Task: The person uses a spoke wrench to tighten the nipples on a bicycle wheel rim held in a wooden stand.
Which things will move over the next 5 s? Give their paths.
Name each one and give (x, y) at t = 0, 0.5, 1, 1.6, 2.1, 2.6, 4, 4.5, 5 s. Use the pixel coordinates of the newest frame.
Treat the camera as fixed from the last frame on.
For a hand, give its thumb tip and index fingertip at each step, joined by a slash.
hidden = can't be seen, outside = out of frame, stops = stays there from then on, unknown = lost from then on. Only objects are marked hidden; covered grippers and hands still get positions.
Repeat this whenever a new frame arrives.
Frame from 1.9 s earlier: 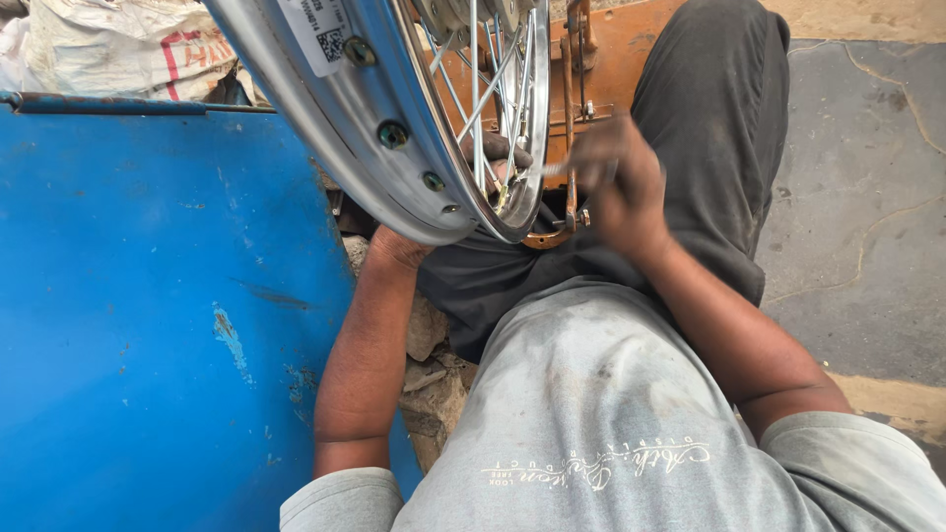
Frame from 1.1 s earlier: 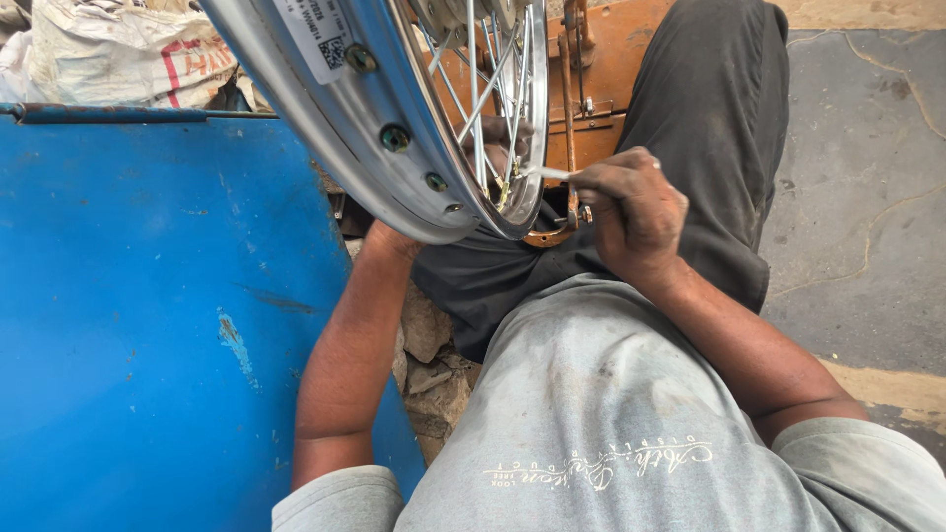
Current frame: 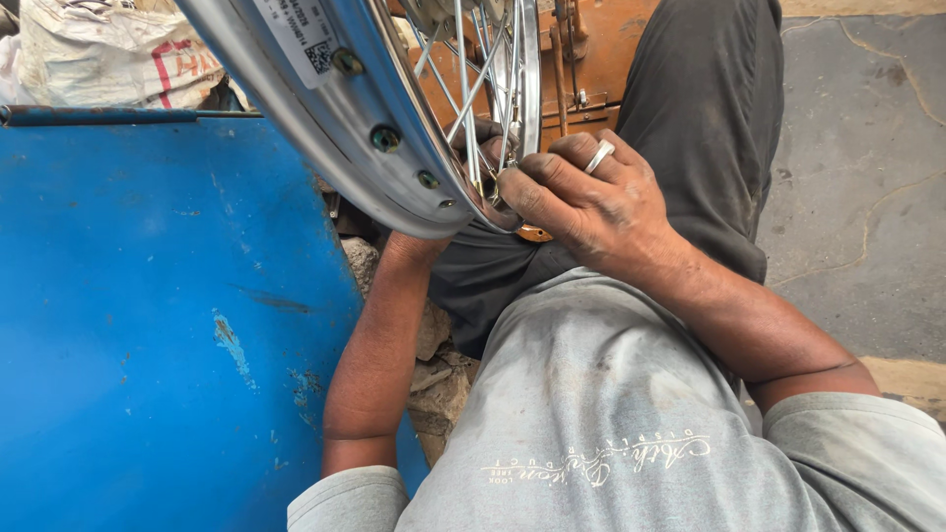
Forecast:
silver spoked wheel: (402, 103) (406, 102) (406, 101) (399, 103) (403, 102) (412, 104) (384, 97) (388, 101) (396, 98)
small metal spoke wrench: (550, 171) (562, 128) (565, 163) (569, 133) (536, 136) (556, 169) (546, 139) (546, 138) (566, 123)
left hand: (503, 161)/(500, 138) (502, 161)/(497, 136) (502, 150)/(498, 136) (502, 156)/(499, 137) (467, 185)/(469, 143) (506, 166)/(498, 137) (493, 123)/(511, 124) (492, 116)/(516, 118) (503, 117)/(524, 122)
right hand: (522, 197)/(506, 180) (580, 118)/(573, 114) (577, 164)/(583, 159) (600, 113)/(596, 114) (584, 119)/(579, 119) (583, 165)/(564, 176) (535, 159)/(528, 152) (536, 146)/(537, 144) (581, 117)/(576, 118)

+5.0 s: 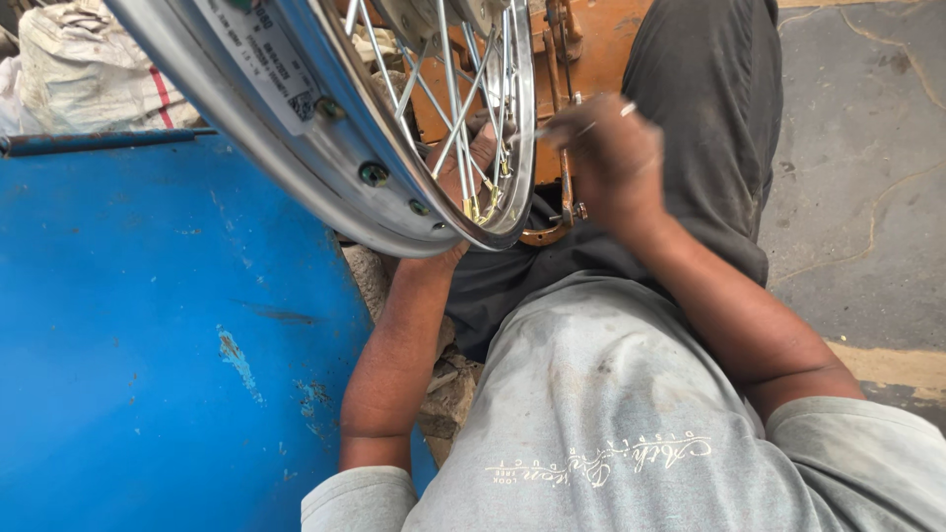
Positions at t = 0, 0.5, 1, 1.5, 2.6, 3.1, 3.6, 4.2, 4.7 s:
silver spoked wheel: (381, 112) (385, 120) (383, 116) (385, 120) (396, 125) (501, 104) (488, 100) (489, 88) (489, 77)
small metal spoke wrench: (553, 130) (550, 127) (559, 106) (541, 129) (536, 151) (599, 171) (560, 180) (583, 160) (584, 150)
left hand: (489, 127)/(511, 131) (489, 128)/(507, 130) (485, 128)/(504, 128) (489, 128)/(504, 126) (479, 139)/(495, 130) (505, 164)/(529, 161) (486, 164)/(512, 158) (491, 161)/(502, 148) (483, 155)/(490, 138)
right hand: (568, 124)/(562, 125) (570, 114)/(572, 115) (575, 95)/(573, 100) (572, 106)/(572, 111) (546, 140)/(550, 142) (610, 161)/(611, 164) (553, 196)/(558, 196) (548, 201)/(534, 180) (538, 171)/(530, 170)

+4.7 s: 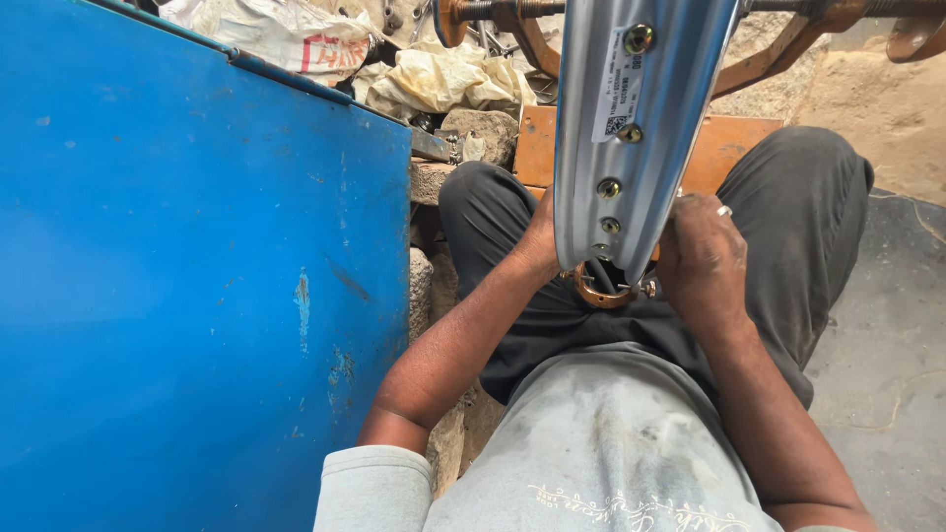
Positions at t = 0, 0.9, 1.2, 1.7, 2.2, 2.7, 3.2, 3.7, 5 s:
silver spoked wheel: (633, 127) (634, 121) (633, 121) (628, 123) (631, 125) (626, 134) (552, 147) (558, 145) (547, 144)
small metal spoke wrench: (718, 211) (688, 187) (714, 216) (705, 210) (690, 200) (671, 212) (652, 212) (646, 205) (635, 219)
left hand: (600, 189)/(606, 178) (617, 216)/(610, 182) (614, 207)/(604, 175) (611, 213)/(601, 180) (614, 216)/(601, 178) (623, 222)/(621, 196) (570, 178)/(589, 177) (579, 189)/(594, 178) (603, 194)/(613, 190)
right hand: (665, 216)/(662, 211) (688, 179)/(677, 186) (658, 218)/(661, 217) (673, 203)/(679, 206) (694, 192)/(683, 197) (672, 205)/(663, 208) (638, 211)/(646, 212) (669, 197)/(659, 201) (632, 227)/(639, 224)

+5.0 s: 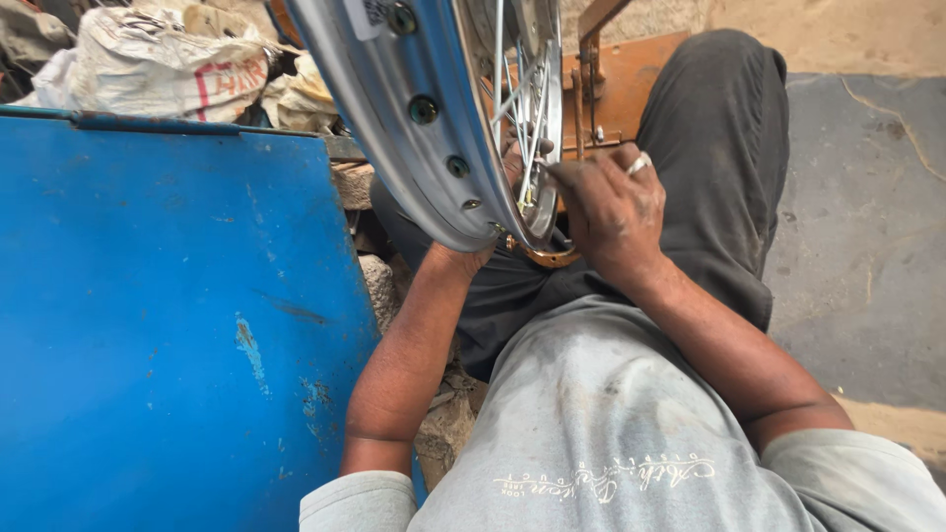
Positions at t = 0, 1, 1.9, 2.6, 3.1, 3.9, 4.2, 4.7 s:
silver spoked wheel: (448, 115) (444, 102) (429, 100) (438, 93) (430, 99) (426, 104) (429, 103) (437, 105)
small metal spoke wrench: (556, 168) (567, 157) (567, 161) (579, 125) (551, 179) (567, 172) (555, 154) (553, 185)
left hand: (519, 151)/(531, 144) (512, 154)/(515, 149) (516, 154)/(518, 148) (505, 180)/(499, 139) (513, 162)/(511, 146) (504, 178)/(502, 163) (509, 177)/(504, 149) (511, 178)/(502, 149)
right hand: (555, 178)/(560, 173) (572, 167)/(572, 167) (584, 159)/(577, 166) (606, 116)/(591, 121) (564, 190)/(557, 188) (568, 175)/(565, 183) (573, 138)/(562, 140) (576, 183)/(567, 190)

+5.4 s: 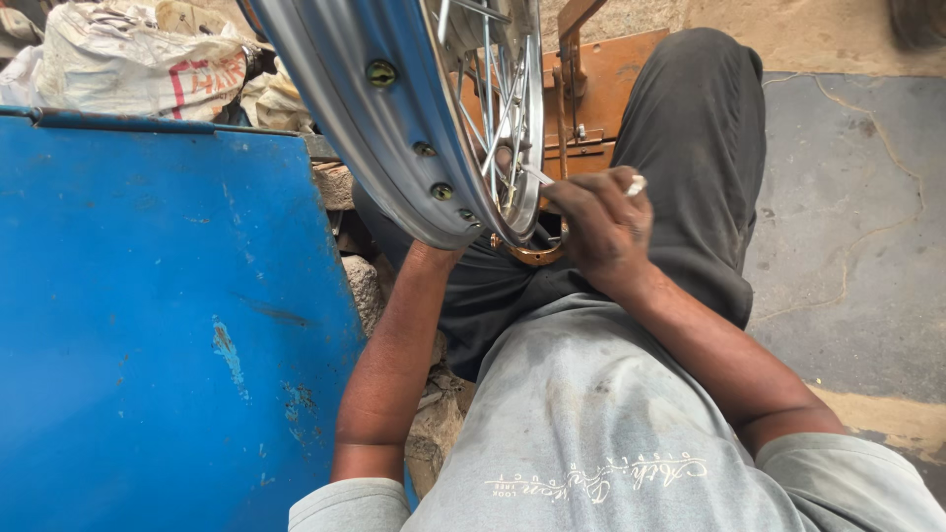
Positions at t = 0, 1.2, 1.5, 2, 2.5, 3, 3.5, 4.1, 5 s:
small metal spoke wrench: (547, 179) (560, 145) (552, 185) (576, 150) (546, 158) (551, 152) (568, 166) (573, 164) (563, 152)
left hand: (496, 174)/(507, 144) (510, 177)/(504, 155) (512, 168)/(505, 148) (503, 179)/(497, 144) (503, 176)/(502, 146) (505, 150)/(507, 142) (512, 138)/(516, 132) (516, 137)/(515, 138) (496, 125)/(511, 129)
right hand: (555, 189)/(552, 188) (582, 136)/(579, 134) (568, 190)/(557, 191) (606, 139)/(600, 138) (576, 140)/(569, 141) (562, 151)/(559, 149) (549, 177)/(545, 170) (556, 171)/(551, 166) (563, 153)/(569, 151)

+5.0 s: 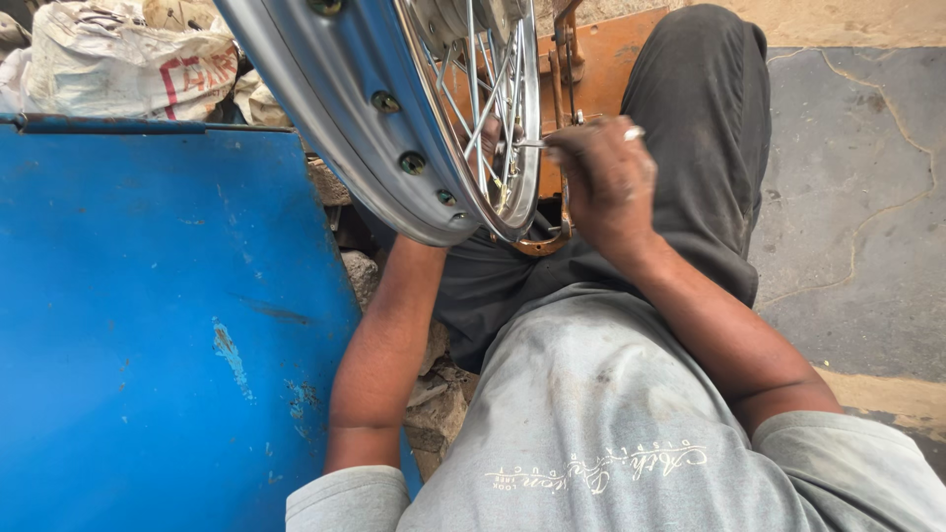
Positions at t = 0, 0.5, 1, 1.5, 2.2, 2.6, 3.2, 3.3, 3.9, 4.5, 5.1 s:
small metal spoke wrench: (550, 143) (548, 148) (550, 145) (544, 145) (562, 110) (549, 144) (542, 147) (542, 140) (546, 136) (546, 127) (558, 118)
left hand: (479, 118)/(496, 121) (489, 119)/(501, 128) (487, 112)/(508, 127) (490, 126)/(504, 134) (491, 128)/(504, 131) (494, 138)/(505, 141) (494, 145)/(500, 149) (494, 141)/(500, 145) (493, 137)/(494, 143) (487, 126)/(498, 123) (494, 134)/(494, 132)
right hand: (550, 144)/(556, 141) (524, 163)/(524, 157) (543, 162)/(536, 159) (535, 151)/(540, 145) (585, 92)/(575, 107) (556, 131)/(553, 132) (550, 136)/(545, 138) (567, 113)/(558, 123) (574, 113)/(564, 121) (574, 106)/(564, 113) (586, 103)/(576, 111)

